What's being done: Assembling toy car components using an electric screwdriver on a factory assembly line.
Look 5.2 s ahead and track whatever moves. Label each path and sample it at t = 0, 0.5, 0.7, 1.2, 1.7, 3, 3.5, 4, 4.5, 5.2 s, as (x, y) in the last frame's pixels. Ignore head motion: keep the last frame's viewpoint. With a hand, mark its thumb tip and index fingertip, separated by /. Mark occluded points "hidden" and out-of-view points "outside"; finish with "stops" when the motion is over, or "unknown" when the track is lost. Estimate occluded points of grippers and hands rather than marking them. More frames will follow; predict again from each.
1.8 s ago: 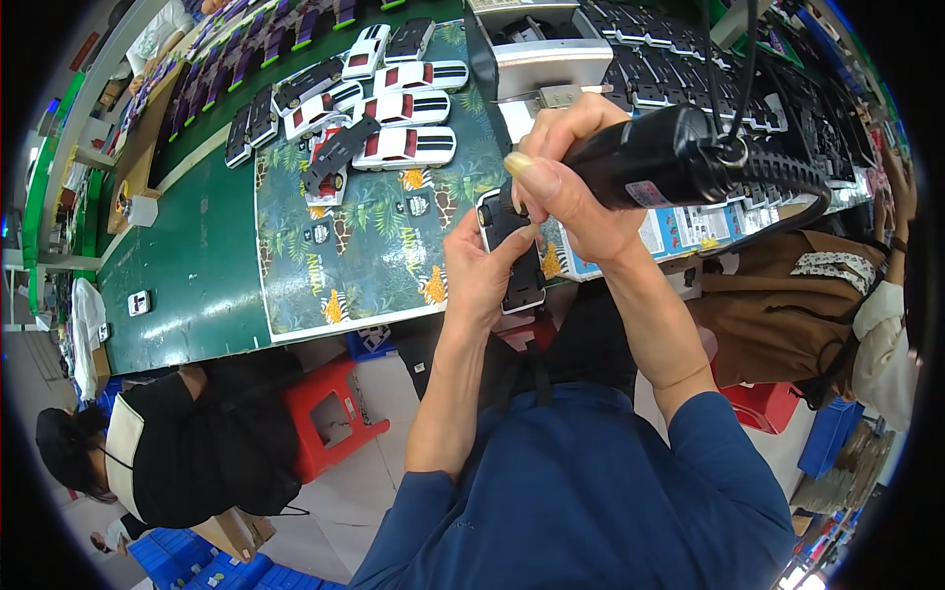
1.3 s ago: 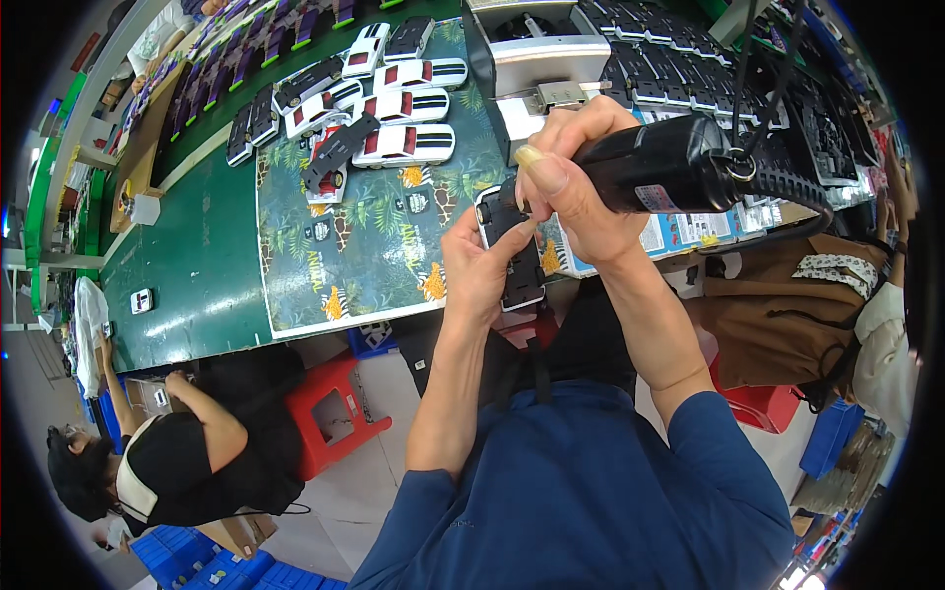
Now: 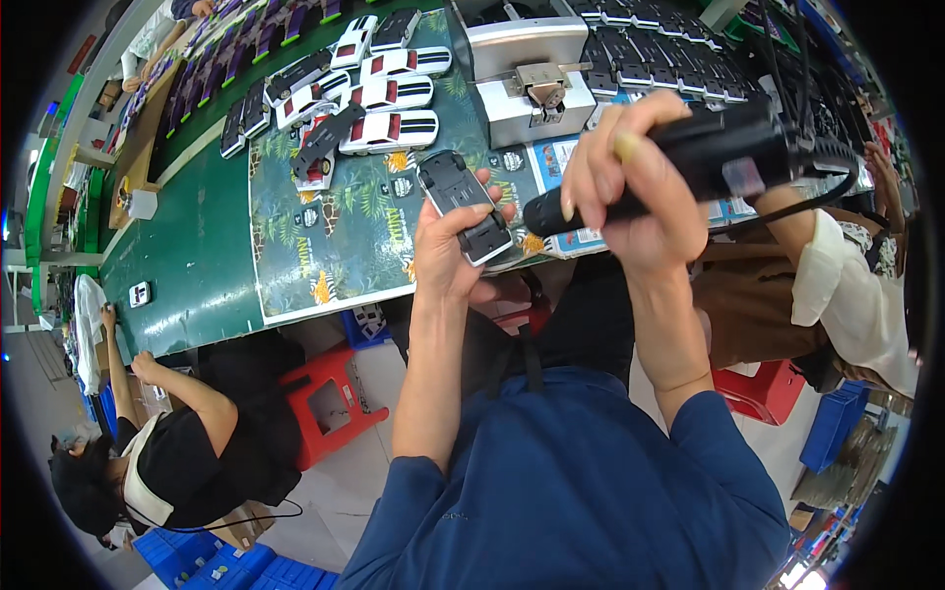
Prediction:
black electric screwdriver: (672, 165) (618, 182) (600, 179) (577, 208) (637, 210) (791, 304) (772, 278) (690, 73) (616, 21) (603, 101)
white toy car with black chassis: (465, 206) (462, 201) (444, 204) (425, 241) (346, 251) (155, 276) stops
white toy car with black chassis: hidden hidden hidden hidden hidden hidden (668, 143) (475, 221) (481, 221) (486, 226)
left hand: (485, 210)/(465, 170) (486, 205)/(474, 173) (477, 208)/(468, 182) (495, 183)/(489, 172) (433, 250)/(395, 190) (675, 153)/(642, 125) (674, 170)/(643, 147) (480, 202)/(474, 190) (491, 199)/(488, 190) (501, 200)/(498, 187)
right hand: (621, 141)/(616, 139) (509, 210)/(541, 196) (502, 213)/(535, 196) (581, 179)/(584, 183) (674, 191)/(647, 178) (803, 317)/(794, 272) (791, 277)/(777, 241) (653, 28)/(654, 25) outside/(566, 15) (526, 75)/(530, 93)

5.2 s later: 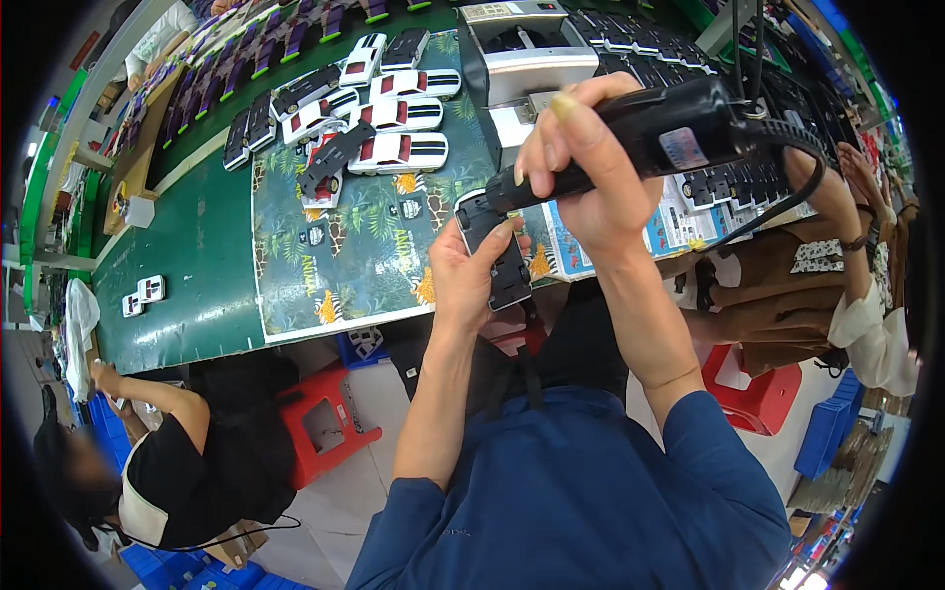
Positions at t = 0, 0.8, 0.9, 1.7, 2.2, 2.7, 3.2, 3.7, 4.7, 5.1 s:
black electric screwdriver: (628, 140) (602, 156) (606, 163) (673, 79) (666, 120) (641, 224) (635, 222) (627, 233) (615, 253) (690, 268)
white toy car with black chassis: (493, 251) (499, 254) (501, 255) (486, 240) (482, 237) (475, 237) (474, 236) (463, 239) (138, 248) (138, 248)
left hand: (509, 225)/(505, 212) (521, 237)/(511, 220) (521, 237)/(511, 219) (494, 242)/(471, 198) (492, 235)/(463, 187) (489, 231)/(459, 187) (485, 230)/(461, 186) (480, 226)/(465, 195) (241, 283)/(201, 270) (338, 281)/(327, 269)
right hand: (560, 111)/(558, 128) (476, 184)/(514, 170) (475, 184)/(512, 172) (615, 36)/(637, 46) (619, 77)/(616, 91) (571, 227)/(581, 218) (547, 240)/(572, 227) (561, 251)/(569, 232) (642, 240)/(619, 218) (714, 282)/(693, 251)

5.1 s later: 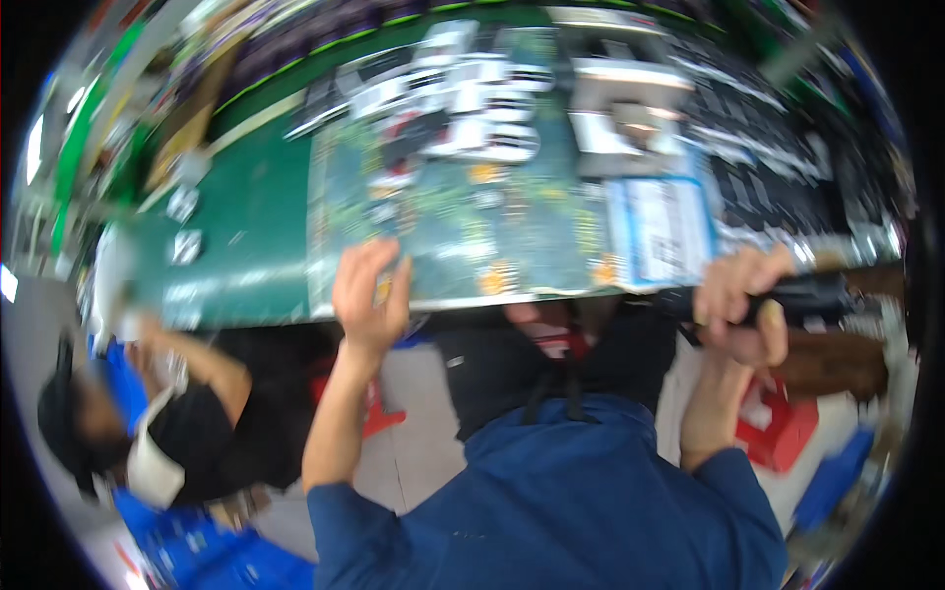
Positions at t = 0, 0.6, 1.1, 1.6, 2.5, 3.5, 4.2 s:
black electric screwdriver: (756, 301) (843, 357) (850, 337) (743, 109) (778, 218) (764, 203) (733, 210)
white toy car with black chassis: hidden (719, 200) (649, 232) (585, 250) (587, 251) (593, 258) (595, 263)
left hand: (407, 259)/(399, 244) (727, 214)/(693, 162) (662, 223)/(655, 206) (597, 235)/(593, 227) (602, 229)/(596, 220) (616, 240)/(608, 220) (620, 250)/(611, 224)
right hand: (775, 318)/(760, 286) (826, 386)/(832, 345) (862, 361)/(854, 321) (679, 75)/(689, 84) (749, 186)/(739, 174) (704, 171)/(703, 159) (629, 191)/(645, 191)

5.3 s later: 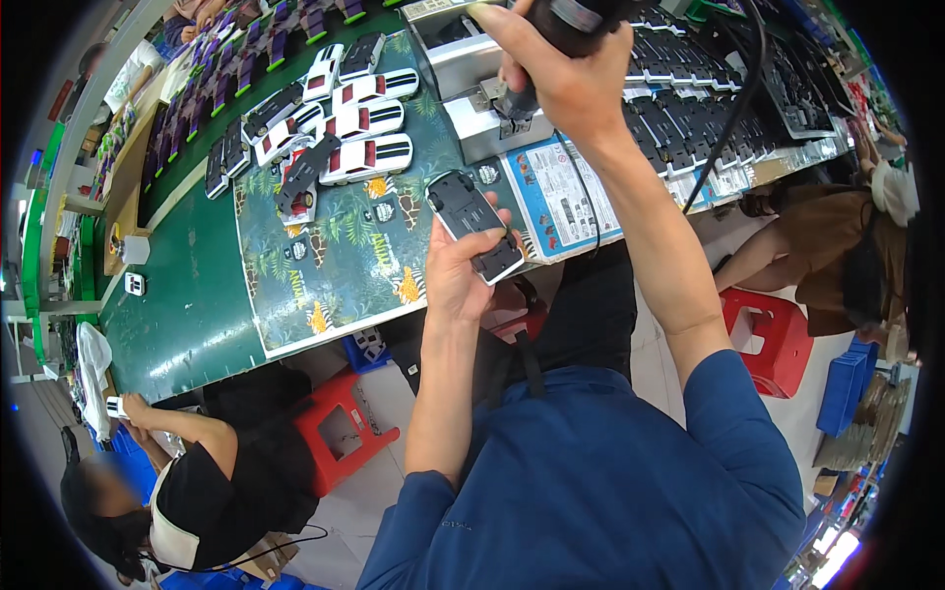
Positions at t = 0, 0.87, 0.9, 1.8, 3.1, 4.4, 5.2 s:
black electric screwdriver: (561, 32) (613, 196) (611, 195) (625, 204) (744, 251) (627, 123) (627, 123)
white toy car with black chassis: (474, 226) (478, 228) (479, 228) (476, 226) (168, 337) hidden hidden
white toy car with black chassis: (651, 136) (651, 136) (651, 136) (651, 136) (651, 136) (411, 271) (407, 269)
left hand: (496, 237)/(471, 195) (492, 222)/(476, 189) (490, 219)/(478, 188) (441, 193)/(471, 185) (380, 268)/(366, 250) (335, 225)/(408, 200) (314, 246)/(406, 209)
right hand: (477, 8)/(502, 37) (526, 211)/(551, 206) (513, 216)/(546, 210) (528, 237)/(551, 217) (777, 248)/(752, 217) (459, 274)/(472, 261) (451, 284)/(464, 275)

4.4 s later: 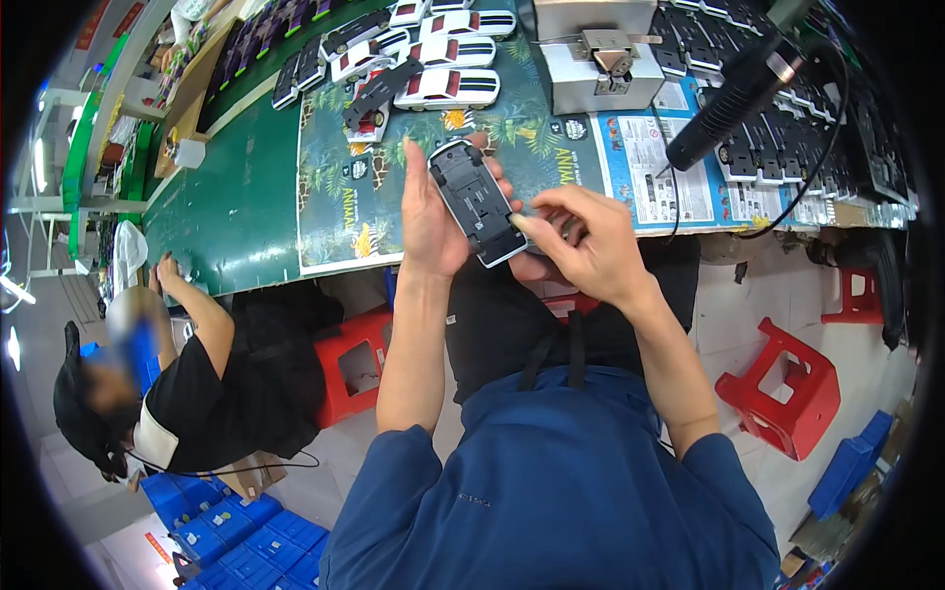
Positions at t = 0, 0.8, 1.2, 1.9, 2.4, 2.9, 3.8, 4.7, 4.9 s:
black electric screwdriver: (735, 100) (735, 100) (735, 100) (735, 100) (735, 100) (735, 100) (735, 100) (747, 127) (733, 132)
white toy car with black chassis: (477, 202) (473, 204) (474, 205) (469, 203) (470, 205) (471, 207) (476, 205) (468, 199) (502, 204)
left hand: (401, 147)/(485, 137) (374, 165)/(480, 147) (368, 171)/(475, 149) (360, 177)/(466, 149) (362, 179)/(473, 148) (367, 181)/(478, 148) (371, 170)/(486, 146) (480, 178)/(472, 146) (508, 183)/(504, 145)
right hand: (525, 226)/(541, 216) (513, 235)/(528, 230) (495, 248)/(523, 230) (508, 254)/(513, 211) (525, 260)/(517, 221) (506, 230)/(501, 170) (585, 215)/(588, 178) (814, 135)/(716, 73) (821, 124)/(693, 58)

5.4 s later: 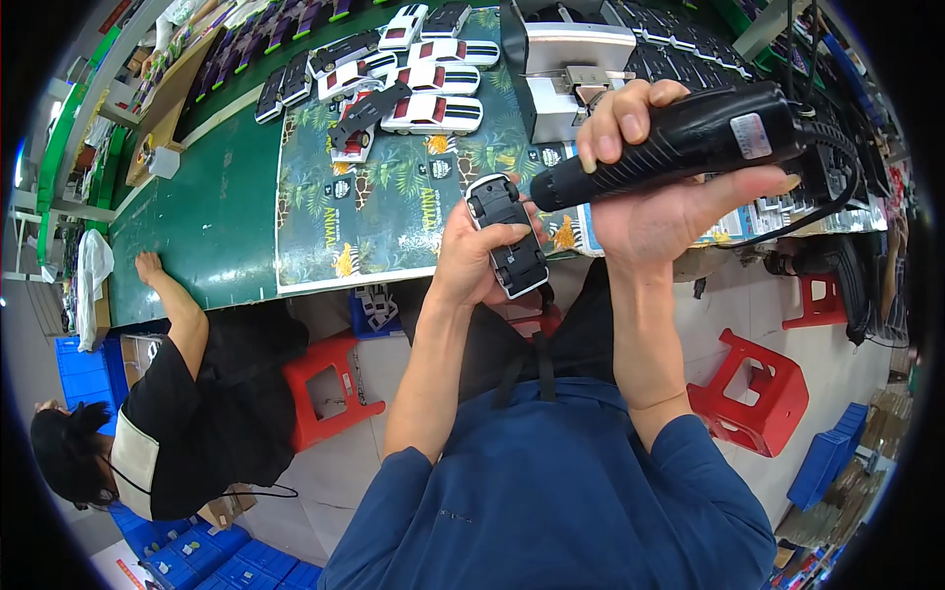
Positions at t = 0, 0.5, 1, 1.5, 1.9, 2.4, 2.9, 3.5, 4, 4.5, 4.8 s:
black electric screwdriver: (667, 147) (633, 166) (648, 201) (660, 189) (725, 35) (706, 219) (672, 245) (654, 254) (706, 215) (747, 84) (697, 114)
white toy car with black chassis: (506, 236) (509, 238) (513, 239) (513, 236) (496, 233) (493, 220) (492, 222) (492, 218) (493, 219) (493, 222) (467, 180)
left hand: (522, 230)/(519, 185) (529, 232)/(518, 186) (534, 235)/(516, 179) (535, 234)/(521, 183) (505, 225)/(500, 177) (491, 198)/(485, 164) (493, 200)/(485, 167) (497, 194)/(486, 168) (496, 197)/(489, 167) (496, 199)/(490, 168) (464, 156)/(461, 131)
right hand: (786, 218)/(659, 101) (691, 263)/(590, 114) (644, 210)/(612, 150) (714, 192)/(648, 137) (782, 20)/(751, 11) (764, 191)/(722, 161) (675, 236)/(648, 202) (545, 261)/(583, 231) (777, 202)/(728, 165) (823, 85)/(784, 65) (680, 75)/(679, 77)

